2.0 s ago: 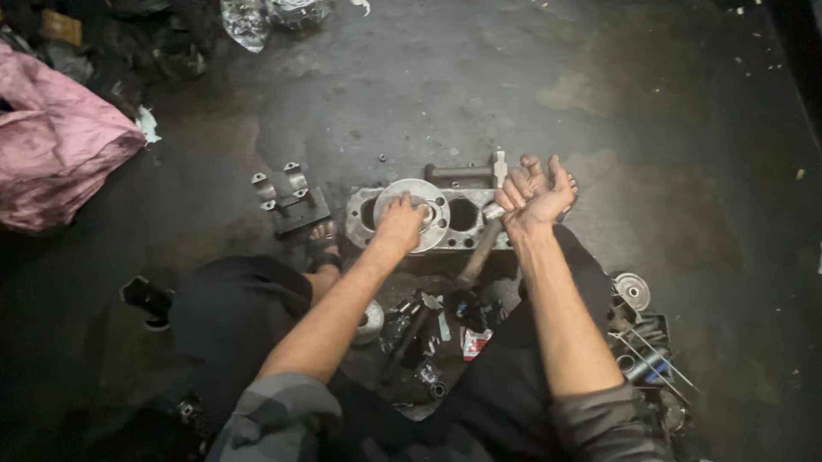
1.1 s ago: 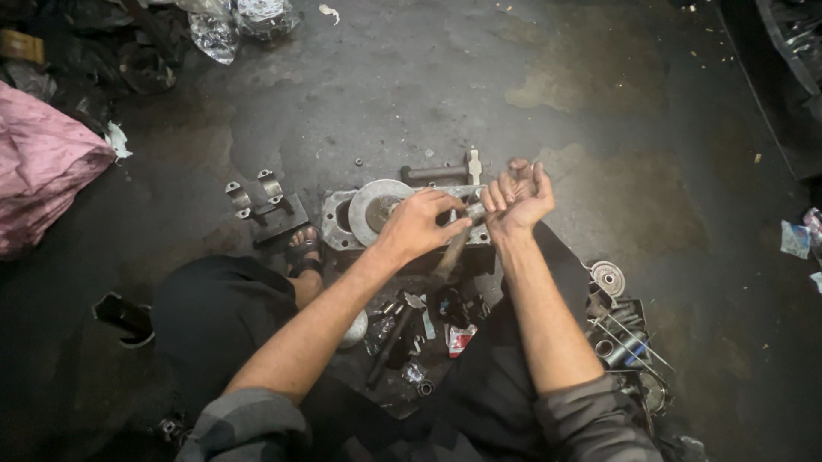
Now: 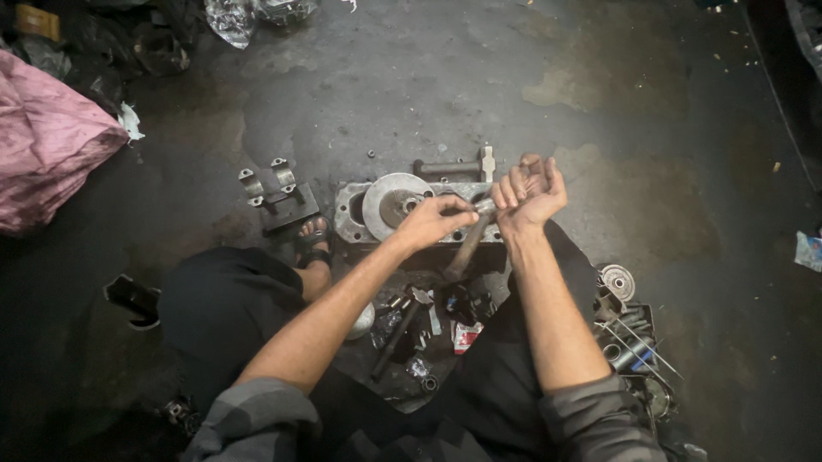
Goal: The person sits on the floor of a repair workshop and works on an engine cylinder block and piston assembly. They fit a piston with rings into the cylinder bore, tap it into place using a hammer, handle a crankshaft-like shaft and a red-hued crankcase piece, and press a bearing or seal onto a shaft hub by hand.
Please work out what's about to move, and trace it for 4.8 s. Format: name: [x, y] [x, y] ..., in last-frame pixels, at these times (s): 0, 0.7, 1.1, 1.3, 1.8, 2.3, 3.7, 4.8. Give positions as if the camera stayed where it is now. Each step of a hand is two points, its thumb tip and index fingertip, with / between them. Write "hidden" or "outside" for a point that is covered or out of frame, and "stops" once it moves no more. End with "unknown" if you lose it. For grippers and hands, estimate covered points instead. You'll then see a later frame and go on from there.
short silver steel pin: [484, 207] [483, 206] [480, 204] [481, 189] [470, 176] [469, 178] [419, 208] [419, 207]
left hand: [476, 220]/[471, 213] [474, 221]/[467, 205] [475, 219]/[467, 199] [466, 206]/[462, 198] [460, 193]/[452, 172] [458, 197]/[448, 178] [362, 134]/[351, 110] [389, 155]/[379, 135]
right hand: [556, 159]/[527, 164] [550, 159]/[525, 162] [536, 159]/[520, 164] [507, 171]/[506, 153] [485, 173]/[499, 154] [487, 173]/[502, 152] [425, 209]/[411, 183] [422, 211]/[417, 196]

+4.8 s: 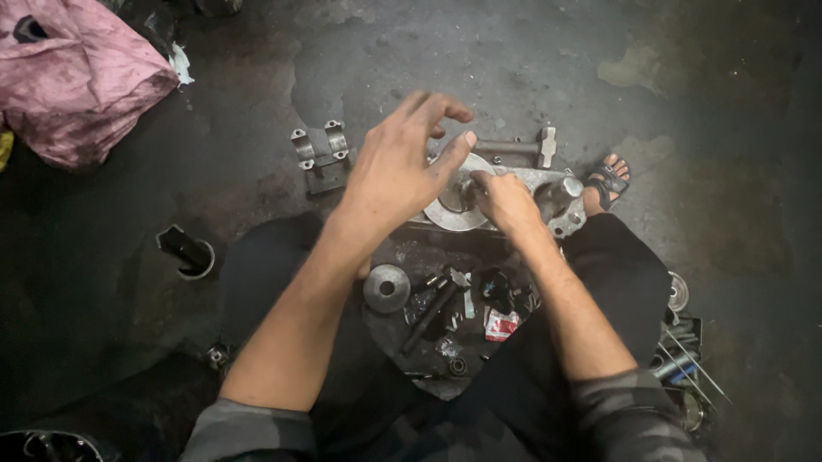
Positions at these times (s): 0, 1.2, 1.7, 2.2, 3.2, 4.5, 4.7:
left hand: [472, 140]/[461, 115] [475, 194]/[475, 164] [473, 184]/[478, 168] [468, 186]/[472, 172] [479, 190]/[480, 170] outside outside
right hand: [475, 195]/[471, 177] [514, 198]/[547, 189] [516, 201]/[540, 209] [508, 210]/[514, 201] outside [519, 214]/[539, 220] [514, 210]/[535, 202]

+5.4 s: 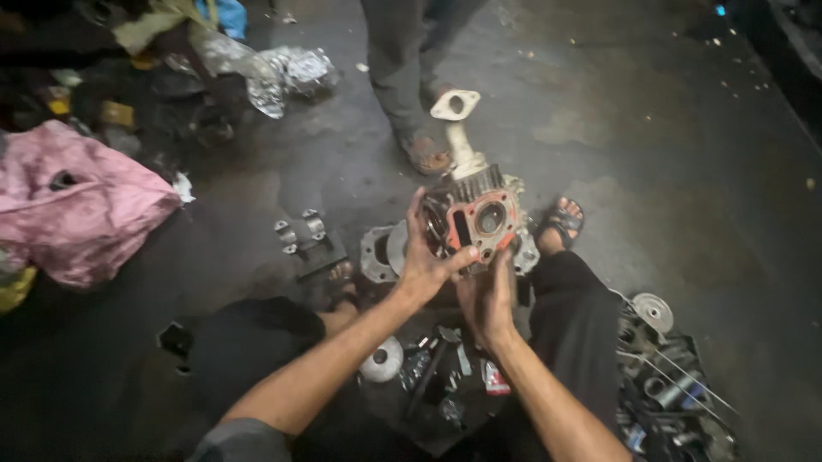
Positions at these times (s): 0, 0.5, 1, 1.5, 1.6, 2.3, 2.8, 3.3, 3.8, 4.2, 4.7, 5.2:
finned cylinder head with red gasket: [478, 216] [452, 246] [471, 260] [472, 266] [471, 263] [473, 259] [472, 259] [473, 259] [473, 258] [474, 257] [478, 258] [470, 260]
left hand: [474, 252]/[423, 189] [387, 240]/[420, 238] [393, 268]/[436, 271] [458, 307]/[455, 296] [459, 309]/[456, 298] [470, 294]/[466, 281] [473, 292]/[468, 277] [474, 290]/[468, 280] [475, 293]/[467, 279] stops
right hand: [506, 254]/[476, 226] [489, 228]/[484, 222] [490, 231]/[487, 234] [477, 233]/[485, 218] [482, 235]/[486, 216] [491, 272]/[479, 246] [495, 270]/[475, 252] [478, 266]/[471, 252] [478, 264]/[474, 250] [478, 263]/[475, 248] [484, 226]/[492, 213] [464, 229]/[471, 216]

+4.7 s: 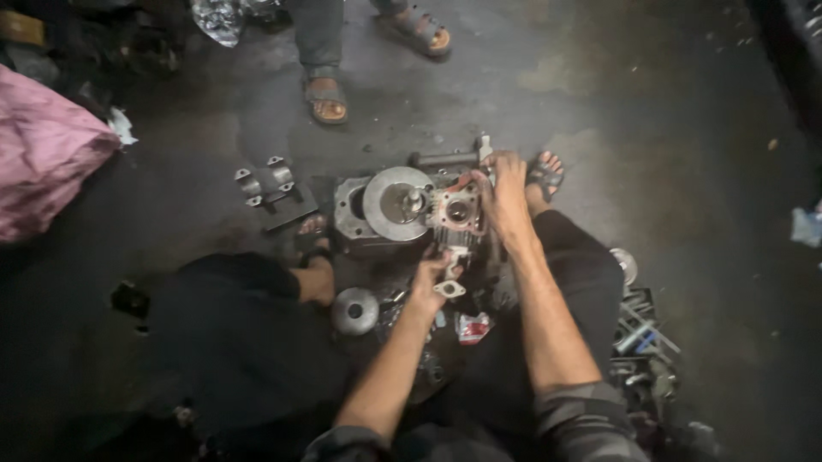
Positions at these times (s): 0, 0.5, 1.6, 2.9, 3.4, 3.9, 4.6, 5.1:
finned cylinder head with red gasket: [457, 213] [449, 216] [488, 199] [459, 199] stops
left hand: [450, 252]/[440, 235] [451, 252]/[443, 231] [421, 189]/[430, 183] [447, 224]/[427, 225] [455, 222]/[421, 218] stops
right hand: [466, 181]/[475, 166] [446, 184]/[453, 169] [526, 184]/[507, 197] [474, 221]/[478, 218] [483, 207]/[485, 188] [460, 206]/[462, 192] stops

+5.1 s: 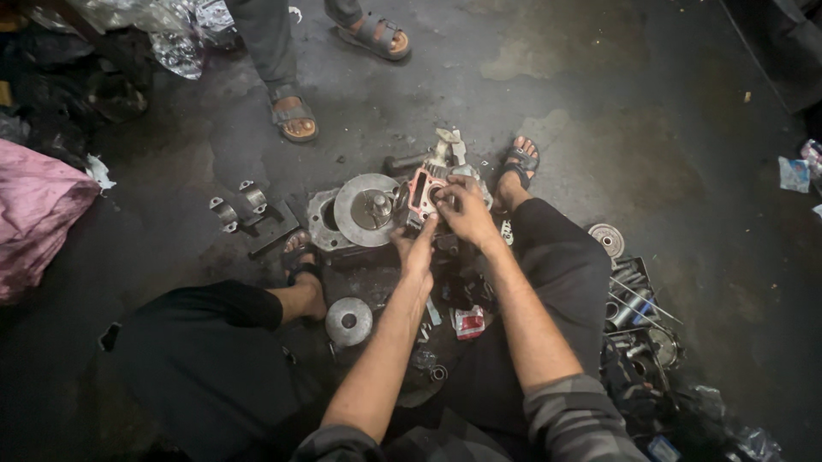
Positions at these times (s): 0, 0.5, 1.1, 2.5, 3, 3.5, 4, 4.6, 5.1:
right hand: [433, 201]/[434, 188] [433, 202]/[433, 190] [432, 205]/[433, 191] [433, 202]/[436, 192] [432, 201]/[435, 192] [431, 200]/[434, 190] [439, 187]/[444, 182] [452, 175]/[458, 172] [443, 182]/[450, 178]

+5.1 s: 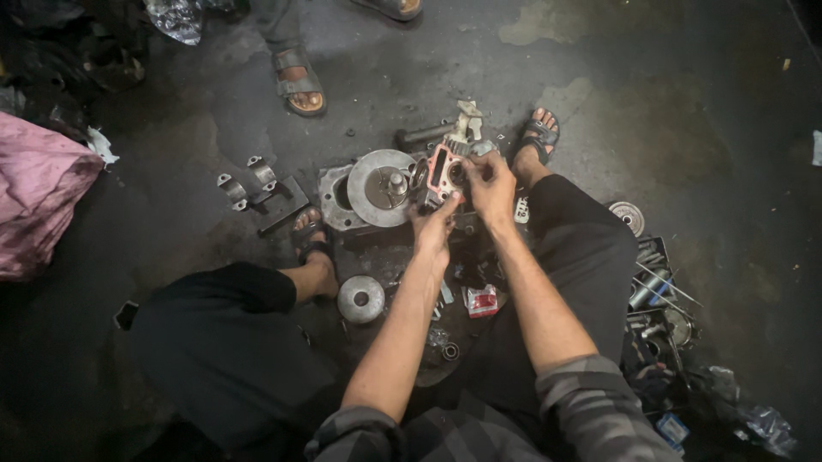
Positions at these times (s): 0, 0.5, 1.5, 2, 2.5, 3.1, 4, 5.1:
finned cylinder head with red gasket: [448, 173] [451, 173] [449, 171] [449, 172] [447, 171] [450, 171] [444, 148] outside
left hand: [458, 197]/[424, 194] [457, 192]/[427, 188] [459, 192]/[423, 193] [458, 194]/[424, 194] [454, 193]/[425, 195] [449, 195]/[422, 195] [420, 179]/[411, 172] outside
right hand: [461, 158]/[469, 155] [463, 183]/[457, 174] [456, 183]/[456, 168] [456, 183]/[457, 169] [477, 146]/[483, 141] [461, 145]/[467, 130] [514, 123]/[534, 107] [465, 167]/[477, 137]

